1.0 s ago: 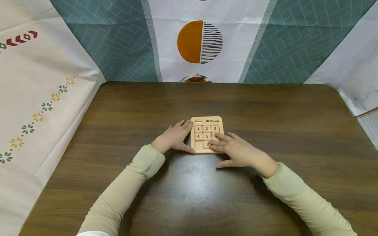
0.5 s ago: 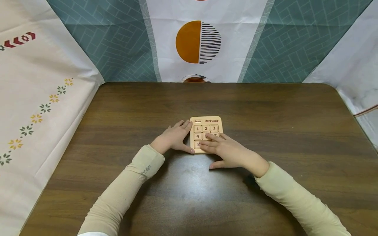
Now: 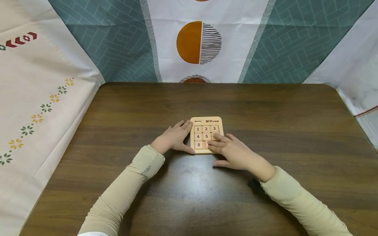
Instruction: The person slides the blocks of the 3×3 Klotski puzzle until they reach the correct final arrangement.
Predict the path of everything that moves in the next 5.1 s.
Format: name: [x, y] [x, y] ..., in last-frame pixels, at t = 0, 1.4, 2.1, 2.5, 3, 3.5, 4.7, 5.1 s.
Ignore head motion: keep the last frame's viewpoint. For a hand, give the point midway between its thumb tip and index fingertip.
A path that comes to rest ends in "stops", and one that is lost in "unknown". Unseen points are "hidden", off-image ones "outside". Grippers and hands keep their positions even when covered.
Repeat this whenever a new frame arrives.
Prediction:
wooden number 5 tile: [207, 136] [207, 136] [215, 136] [215, 136] [215, 136] [215, 136] hidden hidden
wooden number 6 tile: [209, 144] [207, 144] [207, 144] [207, 143] [206, 136] [206, 136] [206, 136] [198, 137]
wooden number 8 tile: [199, 145] [199, 145] [199, 145] [199, 145] [199, 145] [207, 145] stops
right hand: [209, 156] [208, 148] [216, 148] [209, 152] [204, 152] [209, 158] [206, 147] [200, 148]

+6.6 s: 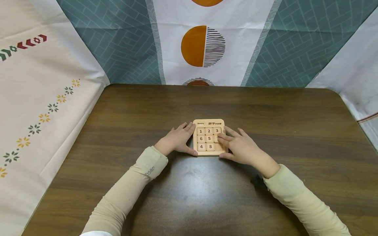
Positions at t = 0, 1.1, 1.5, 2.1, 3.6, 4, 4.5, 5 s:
wooden number 5 tile: [210, 138] [210, 141] [210, 146] [210, 147] [210, 147] [205, 146] [202, 146] [202, 146]
wooden number 6 tile: [201, 138] [201, 138] [201, 138] [201, 139] [210, 139] stops
wooden number 8 tile: [210, 147] hidden hidden hidden hidden hidden [220, 146] [220, 146]
right hand: [215, 149] [210, 155] [213, 158] [204, 149] [210, 152] [208, 157] [219, 156] [220, 157]

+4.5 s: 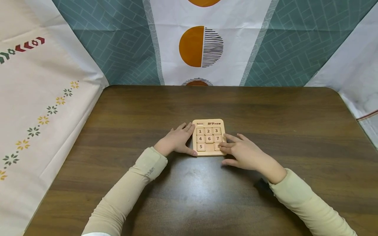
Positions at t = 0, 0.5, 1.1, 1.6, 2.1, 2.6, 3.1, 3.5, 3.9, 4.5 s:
wooden number 5 tile: [201, 147] [201, 147] [201, 147] [201, 147] [201, 147] [201, 147] [201, 147] [201, 147] [203, 146] [209, 148]
wooden number 6 tile: [209, 139] [209, 139] [209, 139] [209, 139] [209, 139] [217, 139] stops
wooden number 7 tile: [218, 138] [218, 138] [218, 138] [218, 141] [218, 147] stops
wooden number 8 tile: [219, 146] [218, 146] [214, 147] [210, 147] [210, 147] [210, 147] [210, 146] [209, 139] stops
right hand: [218, 156] [219, 157] [215, 158] [216, 152] [212, 149] [217, 149] [211, 156] [208, 149] [207, 158] [207, 154]

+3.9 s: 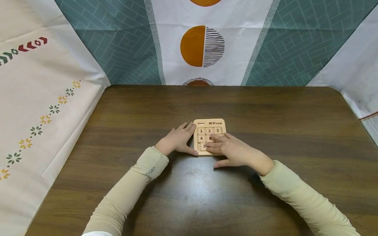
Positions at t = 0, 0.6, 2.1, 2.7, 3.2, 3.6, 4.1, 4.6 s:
wooden number 5 tile: [204, 146] [210, 148] [210, 148] [211, 146] [210, 139] stops
wooden number 7 tile: [219, 147] [219, 147] [219, 147] [219, 147] [219, 147] [219, 146] [211, 146] [211, 147]
wooden number 8 tile: [210, 138] [210, 138] [201, 139] stops
right hand: [208, 158] [208, 153] [203, 150] [213, 157] [210, 149] [220, 155] [212, 156] [219, 154]

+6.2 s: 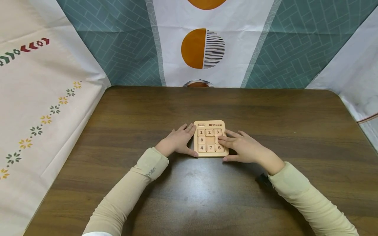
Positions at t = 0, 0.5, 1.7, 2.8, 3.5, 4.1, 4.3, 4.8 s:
wooden number 4 tile: [202, 148] [202, 148] [201, 142] stops
wooden number 7 tile: [211, 147] [211, 147] [211, 147] [203, 148] stops
wooden number 8 tile: [201, 140] [201, 140] [201, 140] [201, 140] [211, 141] [211, 148] stops
right hand: [218, 151] [213, 153] [203, 154] [207, 161] [211, 154] [215, 155] [220, 149] [214, 151]

